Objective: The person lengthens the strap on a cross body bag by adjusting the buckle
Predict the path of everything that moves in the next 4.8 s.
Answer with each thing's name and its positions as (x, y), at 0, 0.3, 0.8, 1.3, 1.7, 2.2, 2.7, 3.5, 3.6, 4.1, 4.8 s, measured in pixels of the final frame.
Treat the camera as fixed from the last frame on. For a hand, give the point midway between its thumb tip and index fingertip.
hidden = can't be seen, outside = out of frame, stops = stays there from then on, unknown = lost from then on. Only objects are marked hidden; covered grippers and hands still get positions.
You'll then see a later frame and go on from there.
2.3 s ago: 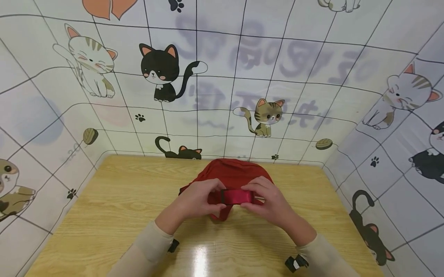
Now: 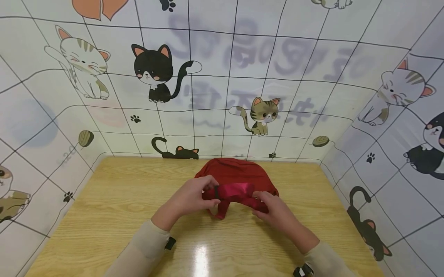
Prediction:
right hand: (255, 205) (255, 206) (256, 208) (256, 207) (256, 205) (256, 211) (260, 206) (248, 203) (243, 202) (236, 207) (245, 207)

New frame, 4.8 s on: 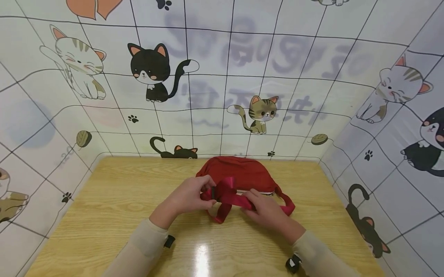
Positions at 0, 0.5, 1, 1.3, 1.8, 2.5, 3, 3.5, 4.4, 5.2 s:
right hand: (244, 206) (251, 203) (258, 203) (256, 203) (229, 201) (230, 200) (236, 200) (246, 200) (260, 199) (242, 197)

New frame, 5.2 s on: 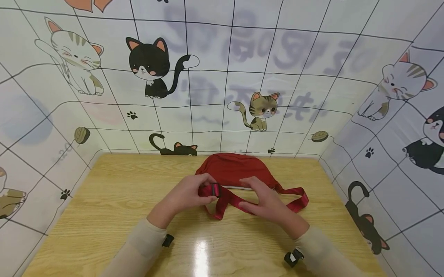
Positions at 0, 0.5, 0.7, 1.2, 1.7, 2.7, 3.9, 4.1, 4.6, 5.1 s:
right hand: (242, 194) (222, 193) (222, 193) (227, 192) (226, 193) (224, 196) stops

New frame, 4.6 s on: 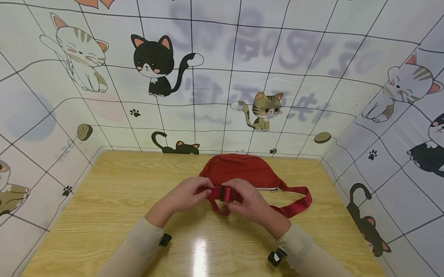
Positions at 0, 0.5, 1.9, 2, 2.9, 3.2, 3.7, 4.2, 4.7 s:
left hand: (214, 193) (217, 194) (216, 194) (217, 194) (223, 197) (222, 197) (222, 198) (219, 198) (217, 198)

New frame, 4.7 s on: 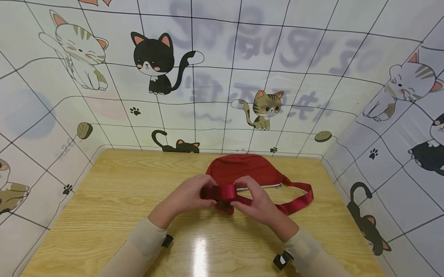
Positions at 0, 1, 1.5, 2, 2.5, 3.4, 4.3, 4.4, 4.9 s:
right hand: (235, 195) (236, 201) (236, 204) (238, 205) (237, 204) (246, 202) (261, 200) (262, 200) (241, 197)

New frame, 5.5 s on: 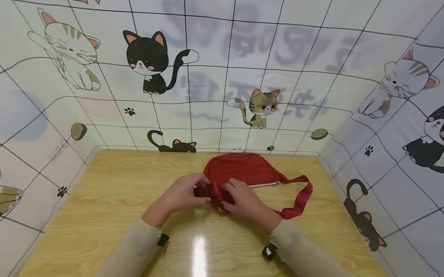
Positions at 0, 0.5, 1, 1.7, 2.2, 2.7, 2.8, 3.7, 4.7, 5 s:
left hand: (212, 194) (211, 194) (211, 195) (209, 195) (209, 195) (211, 194) (212, 194) (211, 197) (201, 191) (199, 191)
right hand: (225, 197) (227, 196) (233, 198) (241, 197) (246, 196) (234, 197) (229, 196) (217, 195) (222, 192) (222, 192)

